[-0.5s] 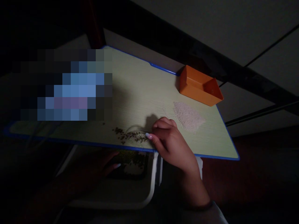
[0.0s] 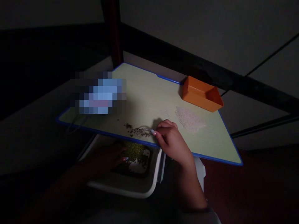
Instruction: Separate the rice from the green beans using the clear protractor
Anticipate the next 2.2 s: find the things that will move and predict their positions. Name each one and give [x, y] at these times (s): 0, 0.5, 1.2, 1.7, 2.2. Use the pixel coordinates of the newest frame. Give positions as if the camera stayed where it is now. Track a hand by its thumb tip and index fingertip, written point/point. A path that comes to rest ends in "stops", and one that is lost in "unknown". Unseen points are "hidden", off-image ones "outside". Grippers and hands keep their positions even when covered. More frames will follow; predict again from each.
clear plastic protractor: [144, 132] [144, 132] [141, 133] stops
small cluster of green mung beans: [139, 133] [139, 132] [138, 131] [136, 131] [133, 130]
right hand: [153, 131]/[157, 143] [151, 131]/[154, 141] [148, 132]/[151, 141] [146, 131]/[149, 141] [149, 129]/[151, 141]

